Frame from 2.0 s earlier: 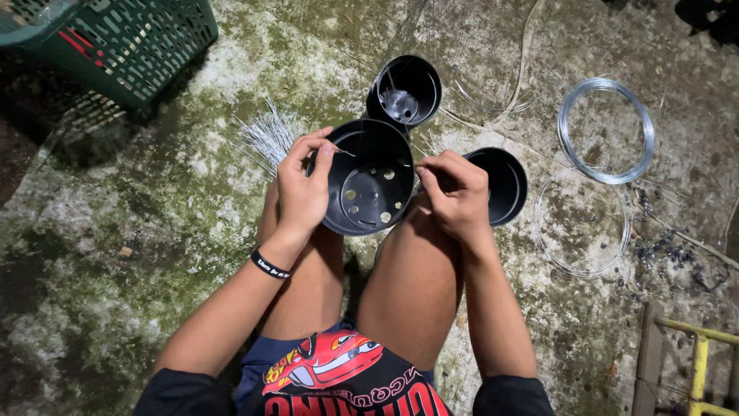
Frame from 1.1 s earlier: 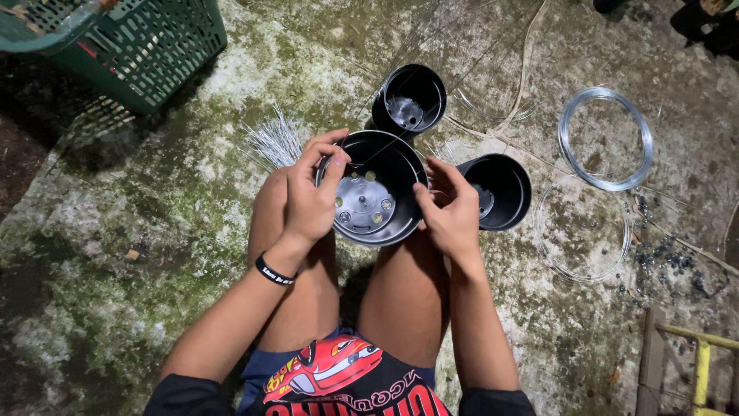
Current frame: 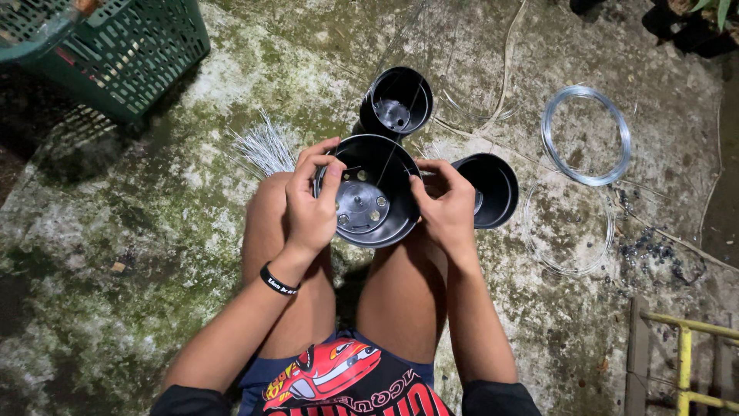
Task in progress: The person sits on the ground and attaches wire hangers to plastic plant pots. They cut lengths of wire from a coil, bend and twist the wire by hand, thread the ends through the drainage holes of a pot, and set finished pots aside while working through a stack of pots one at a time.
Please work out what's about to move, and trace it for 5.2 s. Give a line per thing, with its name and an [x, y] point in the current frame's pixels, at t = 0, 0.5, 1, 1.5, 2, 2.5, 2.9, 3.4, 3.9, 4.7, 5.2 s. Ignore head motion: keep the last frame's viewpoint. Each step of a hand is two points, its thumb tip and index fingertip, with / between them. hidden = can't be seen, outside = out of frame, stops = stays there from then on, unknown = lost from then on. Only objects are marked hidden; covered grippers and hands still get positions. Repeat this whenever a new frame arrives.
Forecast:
black plastic plant pot: [367, 191] [370, 194] [367, 199] [364, 204] [367, 203] [367, 190] [375, 199] [379, 201] [381, 192] stops
thin wire pot hanger: [396, 134] [387, 121] [387, 124] [395, 141] [390, 132] [383, 122] [387, 106] [397, 110] [397, 113] [389, 115] [384, 117]
left hand: [340, 164]/[341, 168] [342, 165]/[343, 169] [340, 166]/[341, 169] [336, 171]/[337, 175] [322, 171]/[328, 170] [303, 165]/[301, 165] [347, 184]/[347, 175] [352, 190]/[352, 182] [343, 185]/[336, 186] stops
right hand: [412, 177]/[416, 163] [404, 177]/[423, 166] [399, 178]/[419, 174] [398, 173]/[418, 182] [382, 230]/[386, 225] [366, 242]/[355, 205] [402, 218]/[409, 202] [400, 220]/[406, 206] [383, 223]/[386, 208] [375, 226]/[378, 213] [372, 232]/[374, 216]

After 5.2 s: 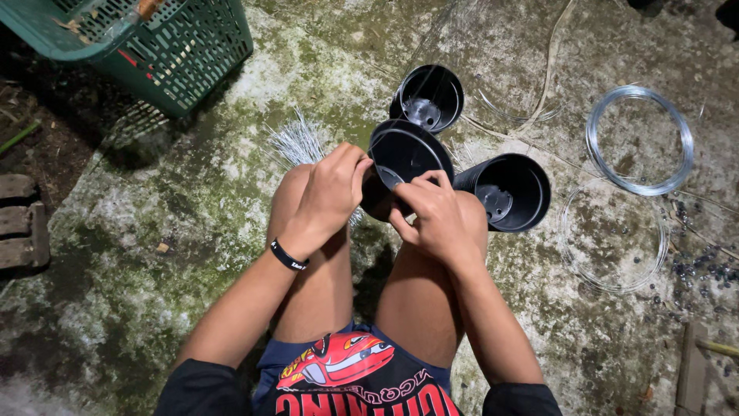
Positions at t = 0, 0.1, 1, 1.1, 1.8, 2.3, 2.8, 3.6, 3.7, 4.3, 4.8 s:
black plastic plant pot: [404, 169] [404, 169] [393, 182] [393, 184] [392, 189] [391, 186] [391, 185] [388, 182] stops
thin wire pot hanger: [413, 95] [413, 95] [390, 105] [404, 105] [390, 114] [387, 120] [393, 118] [381, 113] [380, 113] [395, 107] [392, 106]
left hand: [368, 161]/[362, 162] [369, 158]/[364, 159] [374, 210]/[382, 179] [380, 215]/[384, 182] [385, 205]/[384, 185] [384, 201]/[379, 186] [385, 195]/[386, 185] [380, 197]/[379, 190] [379, 196]/[377, 187] [385, 196]/[383, 189] [385, 199]/[384, 190]
right hand: [394, 211]/[398, 195] [395, 209]/[398, 195] [408, 211]/[410, 195] [401, 210]/[407, 194] [398, 209]/[404, 195] [396, 210]/[400, 196] [397, 205]/[401, 193] [394, 190]/[397, 181] [391, 185]/[394, 177] [397, 176]/[402, 174] [395, 175]/[401, 173]

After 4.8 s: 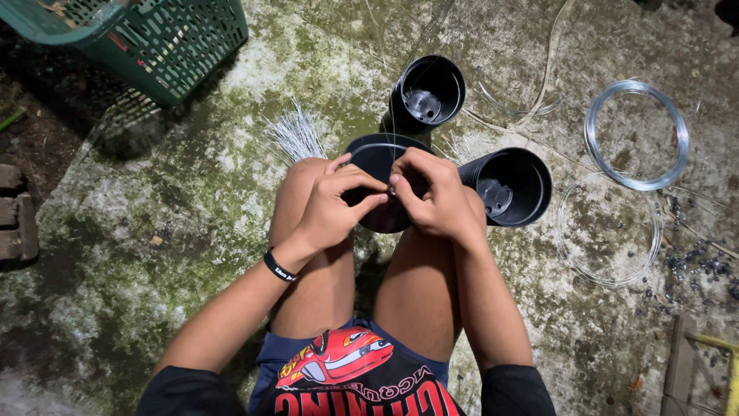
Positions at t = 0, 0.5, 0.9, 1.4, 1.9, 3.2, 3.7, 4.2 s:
black plastic plant pot: [388, 181] [389, 181] [390, 179] [391, 177] [427, 140] [426, 193] [401, 171] [394, 175]
thin wire pot hanger: [391, 106] [394, 108] [392, 110] [379, 110] [406, 87] [448, 59] [478, 86] [458, 85]
left hand: [383, 201]/[382, 192] [368, 210]/[385, 200] [381, 198]/[384, 185] [384, 192]/[378, 185] [393, 152]/[384, 146] [367, 158]/[376, 155] [393, 177]/[392, 165] [394, 185]/[396, 171]
right hand: [395, 177]/[401, 175] [393, 174]/[399, 176] [396, 181]/[400, 174] [404, 208]/[409, 197] [403, 183]/[403, 173] [491, 188]/[475, 162] [432, 159]/[433, 143] [412, 158]/[415, 159]

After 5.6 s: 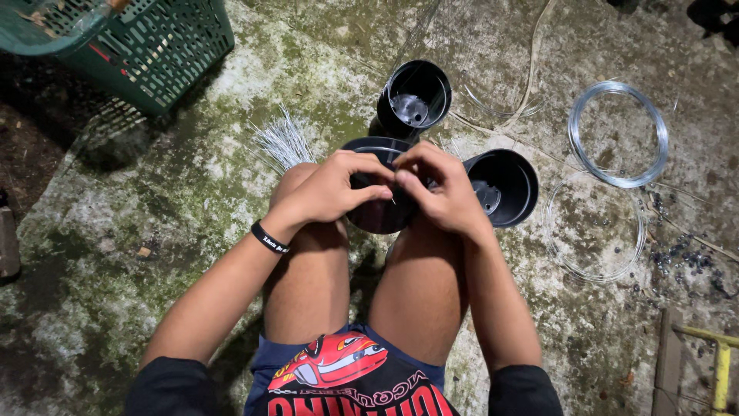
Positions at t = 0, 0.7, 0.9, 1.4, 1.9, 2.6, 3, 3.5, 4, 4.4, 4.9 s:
black plastic plant pot: [385, 184] [414, 146] [426, 136] [422, 142] [397, 166] [383, 236] [380, 237] [379, 244] [458, 160] [489, 149] [446, 141]
thin wire pot hanger: [418, 104] [422, 89] [422, 89] [408, 81] [303, 79] [368, 114] [372, 112] [397, 114] [446, 58] [480, 78] [455, 77]
left hand: [388, 196]/[391, 182] [385, 160]/[377, 156] [379, 153]/[373, 151] [370, 150]/[359, 149] [347, 145]/[357, 134] [326, 80]/[370, 89] [349, 21]/[374, 42] [419, 34]/[428, 56] outside [477, 50]/[481, 23] [478, 42]/[476, 30]
right hand: [399, 176]/[399, 166] [396, 187]/[411, 183] [398, 188]/[401, 180] [392, 187]/[388, 178] [405, 228]/[399, 213] [408, 258]/[398, 240] [388, 247]/[380, 233] [380, 245]/[382, 239] [447, 195]/[440, 177] [462, 187]/[463, 179] [429, 186]/[424, 171]

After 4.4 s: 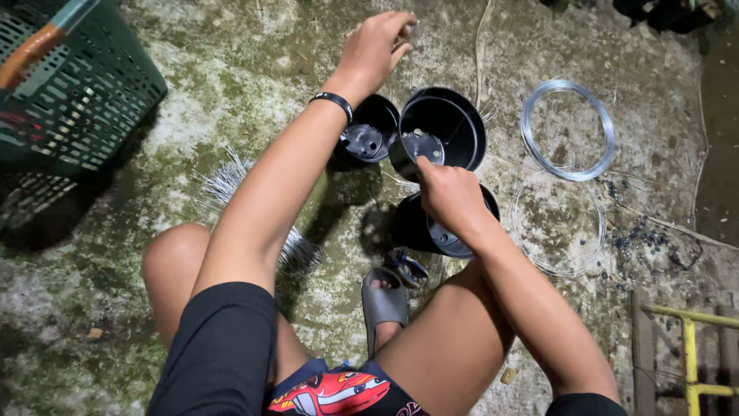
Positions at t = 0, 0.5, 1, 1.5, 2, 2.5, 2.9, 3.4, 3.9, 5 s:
black plastic plant pot: [438, 135] [396, 132] [372, 127] [365, 130] [360, 131] [353, 125] stops
thin wire pot hanger: [425, 69] [400, 71] [388, 71] [382, 74] hidden hidden hidden hidden hidden hidden
thin wire pot hanger: hidden hidden hidden hidden hidden hidden hidden [287, 229] [372, 190] [348, 171]
right hand: [423, 179]/[423, 171] [392, 182]/[385, 167] [350, 166]/[344, 152] [340, 166]/[337, 151] [337, 168]/[341, 155] [309, 219]/[313, 197] [306, 248]/[309, 239] [294, 238]/[303, 242] [388, 190]/[394, 199] [369, 213]/[365, 201]

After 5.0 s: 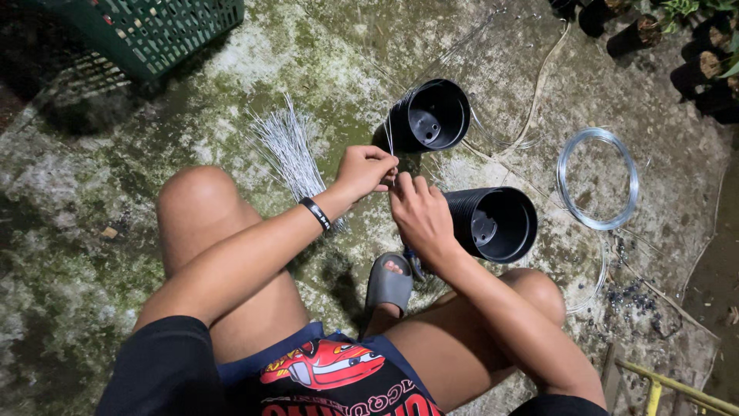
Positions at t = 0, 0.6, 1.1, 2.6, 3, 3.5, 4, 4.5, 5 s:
thin wire pot hanger: [393, 159] [393, 163] [401, 133] [377, 124] [387, 157] [400, 176] [395, 164] [388, 154] [386, 153]
left hand: [398, 157]/[398, 163] [393, 139]/[395, 149] [379, 93]/[383, 103] [304, 37]/[302, 34] [383, 119]/[385, 120] [400, 160]/[398, 156] [393, 156]/[392, 150] [385, 144]/[385, 140] [383, 143]/[384, 139]
right hand: [402, 205]/[402, 192] [406, 194]/[409, 188] [428, 162]/[419, 176] [470, 213]/[446, 207] [434, 199]/[433, 175] [402, 171]/[398, 164] [396, 162]/[390, 160] [388, 155]/[385, 156] [388, 153]/[383, 155]

